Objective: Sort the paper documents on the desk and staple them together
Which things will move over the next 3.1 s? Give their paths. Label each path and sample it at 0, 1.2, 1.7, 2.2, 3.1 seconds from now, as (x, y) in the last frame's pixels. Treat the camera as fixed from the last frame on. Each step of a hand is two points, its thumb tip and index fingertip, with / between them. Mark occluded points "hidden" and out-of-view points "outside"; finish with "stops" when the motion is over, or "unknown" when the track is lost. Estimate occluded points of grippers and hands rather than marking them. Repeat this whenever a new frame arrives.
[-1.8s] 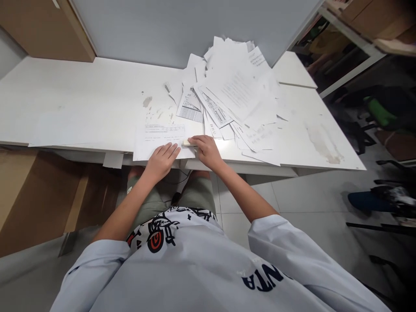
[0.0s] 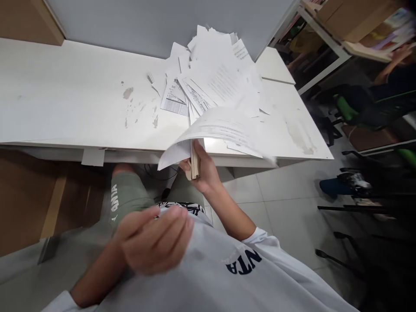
cream stapler: (194, 162) (169, 194) (164, 199) (161, 198) (164, 185)
white printed text document: (214, 134) (151, 166) (158, 168) (155, 167) (157, 161)
left hand: (172, 228)/(188, 237) (138, 187)/(133, 174) (147, 190)/(143, 182) (145, 195)/(142, 187) (152, 186)/(152, 172)
right hand: (196, 139)/(188, 151) (161, 180)/(162, 184) (156, 190)/(157, 204) (154, 188)/(156, 197) (156, 172)/(151, 171)

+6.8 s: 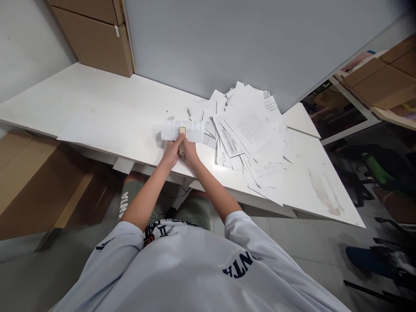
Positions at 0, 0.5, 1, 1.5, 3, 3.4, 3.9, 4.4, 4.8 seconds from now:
left hand: (183, 133)/(184, 131) (179, 130)/(182, 131) (183, 134)/(182, 129) (181, 133)/(183, 132) (185, 133)/(184, 143) (185, 133)/(184, 141) (174, 130)/(179, 133) (171, 131)/(171, 126) (170, 131)/(171, 126)

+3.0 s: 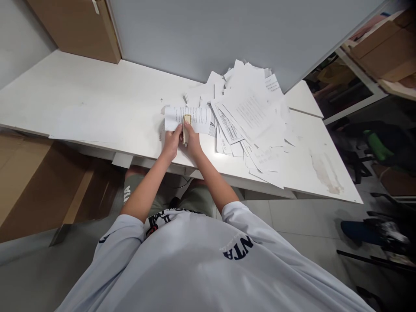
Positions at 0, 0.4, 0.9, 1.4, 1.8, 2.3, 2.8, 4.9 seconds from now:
cream stapler: hidden (186, 130) (184, 132) (184, 130) (183, 129) (184, 124) (186, 120) (177, 133)
white printed text document: (187, 118) (186, 119) (185, 120) (177, 115) (176, 115) (180, 113) (190, 107) (186, 121)
left hand: (182, 122)/(181, 133) (181, 122)/(181, 131) (170, 119)/(175, 123) (166, 121)/(166, 116) (165, 120)/(166, 116) (169, 118)/(169, 114) (176, 116)/(174, 113) (170, 120)/(169, 121)

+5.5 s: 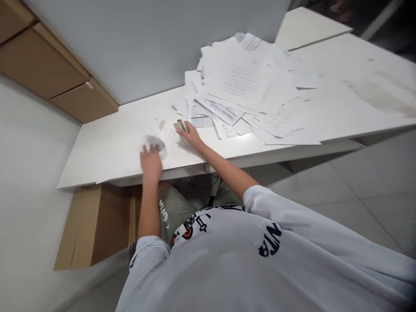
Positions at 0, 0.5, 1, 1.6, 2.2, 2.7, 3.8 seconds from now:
cream stapler: (181, 129) (177, 134) (177, 142) (181, 141) (182, 148) (183, 147) (185, 146)
white printed text document: (154, 145) (181, 159) (166, 166) (163, 160) stops
white payment receipt sheet: (115, 165) (115, 165) (115, 165) (111, 170) (143, 187) (156, 183) (143, 154)
left hand: (158, 155)/(159, 145) (172, 180)/(174, 164) (157, 186)/(159, 171) (108, 184)/(110, 179) (134, 201)/(137, 191) (141, 164)/(138, 169) (198, 187)/(203, 187)
right hand: (179, 126)/(183, 128) (180, 130)/(187, 133) (183, 131)/(190, 140) (188, 129)/(194, 137) (193, 129)/(195, 134) (191, 126)/(194, 132) (175, 136)/(176, 126)

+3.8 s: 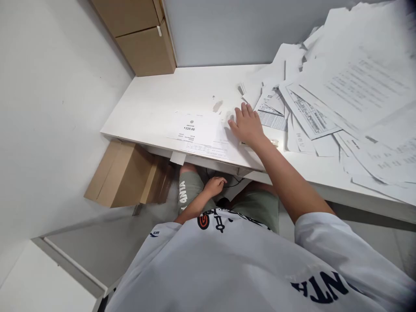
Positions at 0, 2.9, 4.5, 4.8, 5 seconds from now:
left hand: (222, 183)/(227, 185) (224, 193)/(224, 194) (222, 191)/(222, 192) stops

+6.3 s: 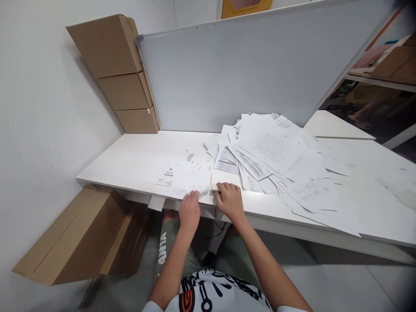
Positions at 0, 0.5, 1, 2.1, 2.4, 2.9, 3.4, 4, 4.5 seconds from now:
cream stapler: (216, 192) (218, 189) (216, 187) hidden hidden hidden (212, 186) stops
left hand: (195, 199)/(200, 192) (202, 201)/(204, 196) (206, 205)/(209, 199) (231, 180)/(230, 167) (232, 180)/(231, 169) (227, 181)/(231, 171) (247, 219)/(243, 198) (176, 241)/(170, 230) (176, 224)/(168, 217)
right hand: (218, 193)/(216, 190) (218, 191)/(216, 186) (220, 194)/(212, 183) (211, 200)/(211, 193) (211, 200)/(213, 198) (211, 202)/(211, 200) (212, 199)/(211, 181) stops

